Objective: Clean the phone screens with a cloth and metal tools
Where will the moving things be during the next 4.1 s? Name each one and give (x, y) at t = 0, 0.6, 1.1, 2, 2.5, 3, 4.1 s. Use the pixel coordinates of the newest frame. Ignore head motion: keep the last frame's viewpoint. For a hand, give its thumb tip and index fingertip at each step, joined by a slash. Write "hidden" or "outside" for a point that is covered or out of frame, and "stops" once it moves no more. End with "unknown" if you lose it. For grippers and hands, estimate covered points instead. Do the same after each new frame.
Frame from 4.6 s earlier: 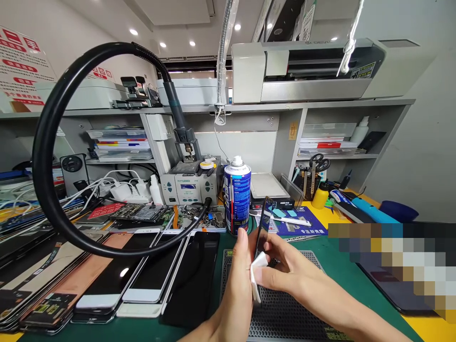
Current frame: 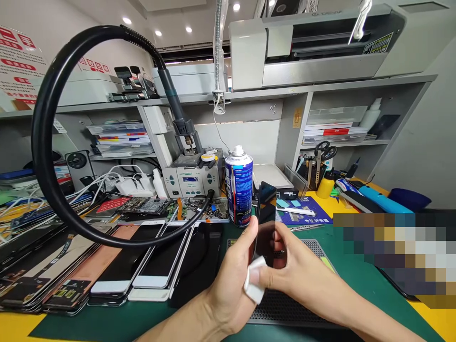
black smartphone: (264, 233) (257, 232) (264, 230) (262, 236) (266, 234) (273, 244) (274, 251)
small white cleaning cloth: (254, 279) (254, 273) (286, 269) (280, 264) (283, 245) (296, 251) (309, 236)
left hand: (255, 218)/(284, 230) (246, 213)/(278, 213) (248, 212)/(288, 221) (250, 212)/(284, 216) (251, 213)/(293, 223) (254, 215)/(307, 242) (255, 218)/(311, 267)
right hand: (251, 271)/(255, 238) (253, 274)/(256, 236) (281, 269)/(284, 254) (272, 240)/(274, 250) (277, 236)/(278, 246) (285, 246)/(280, 243) (300, 235)/(296, 206)

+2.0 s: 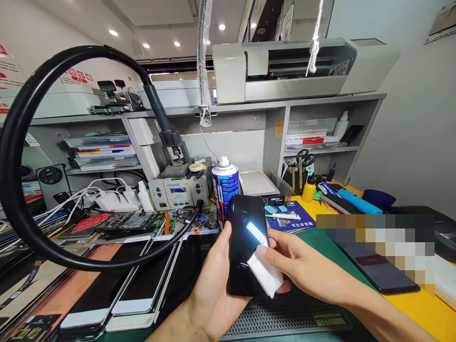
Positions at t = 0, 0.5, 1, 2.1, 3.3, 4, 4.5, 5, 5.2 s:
black smartphone: (248, 245) (252, 243) (259, 253) (259, 259) (268, 265) (274, 269) (274, 269) (279, 273) (277, 273)
small white cleaning cloth: (266, 272) (267, 253) (278, 257) (289, 242) (291, 220) (295, 219) (280, 244) (293, 245) (278, 257)
left hand: (236, 221)/(268, 223) (237, 223)/(276, 230) (240, 225)/(289, 247) (241, 227)/(294, 272) (244, 233)/(302, 281) (249, 235)/(304, 292) (249, 239)/(301, 293) (249, 236)/(307, 296) (250, 238)/(300, 278)
right hand: (257, 248)/(260, 258) (260, 244)/(263, 254) (267, 253)/(265, 251) (281, 242)/(276, 214) (285, 215)/(285, 225) (288, 211)/(286, 227) (273, 239)/(281, 231) (283, 241)/(285, 233) (272, 260)/(281, 236)

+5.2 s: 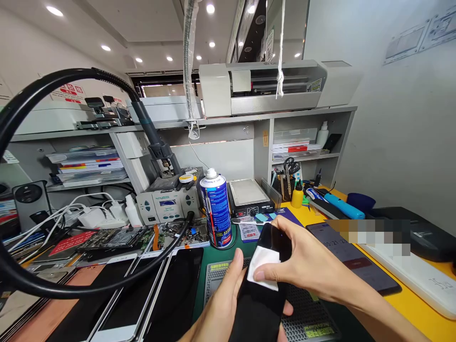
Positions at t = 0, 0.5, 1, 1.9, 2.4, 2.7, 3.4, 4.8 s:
black smartphone: (264, 285) (267, 287) (262, 285) (255, 265) (260, 267) (265, 264) (254, 255) (258, 257)
small white cleaning cloth: (264, 268) (273, 231) (267, 248) (259, 253) (270, 232) (291, 211) (246, 280) (261, 254)
left hand: (238, 250)/(286, 288) (236, 247)/(292, 307) (236, 249)/(287, 298) (255, 319)/(264, 264) (259, 321)/(267, 264) (258, 317)/(271, 267) (254, 296)/(260, 249) (255, 293)/(261, 248)
right hand: (257, 272)/(267, 246) (268, 225)/(277, 247) (261, 237)/(262, 236) (255, 245)/(258, 214) (267, 224)/(259, 225) (287, 203)/(280, 207) (246, 279)/(230, 277) (260, 258)/(251, 251)

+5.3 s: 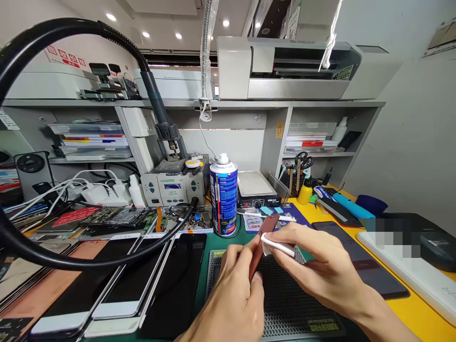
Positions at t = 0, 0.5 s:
small white cleaning cloth: (275, 246) (277, 237)

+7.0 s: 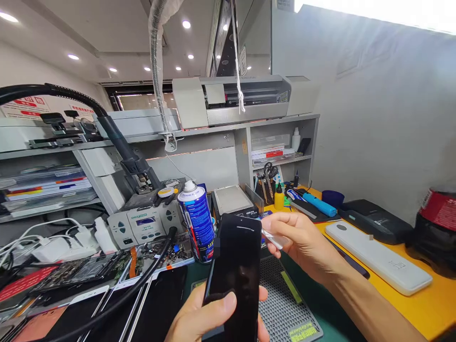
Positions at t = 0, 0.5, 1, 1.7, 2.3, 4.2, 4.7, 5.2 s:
black smartphone: hidden hidden (229, 280) (225, 287) (223, 287) (200, 260) (197, 279) (195, 284)
small white cleaning cloth: (272, 239) (276, 238) (274, 235) (264, 229) (247, 241) (261, 250) (268, 261) (266, 284)
right hand: (262, 223)/(264, 235) (264, 227)/(267, 236) (263, 223)/(265, 235) (260, 224)/(255, 222) (255, 247)/(245, 246) (267, 252)/(268, 251) (259, 250)/(273, 272) (264, 276)/(274, 283)

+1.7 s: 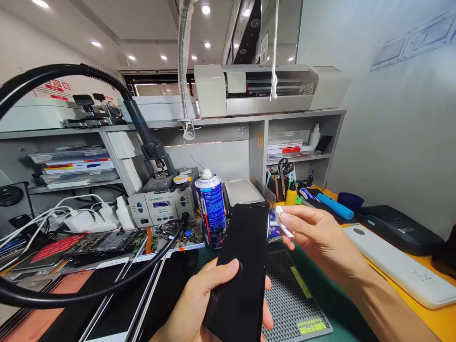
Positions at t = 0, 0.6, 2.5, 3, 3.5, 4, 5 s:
black smartphone: (241, 272) (238, 272) (218, 244) (214, 261) (212, 266) (212, 270) (218, 276)
small white cleaning cloth: (283, 222) (265, 231) (273, 243) (279, 255) (278, 276) (283, 278) (296, 290)
left hand: (238, 258)/(268, 285) (240, 258)/(249, 255) (223, 245)/(229, 223) (219, 253)/(225, 228) (217, 257)/(226, 236) (218, 259)/(226, 240) (226, 261)/(231, 242)
right hand: (280, 217)/(273, 214) (273, 239)/(263, 236) (279, 246)/(279, 245) (271, 243)/(284, 266) (278, 268)/(287, 276) (286, 270)/(284, 269) (281, 243)/(279, 233)

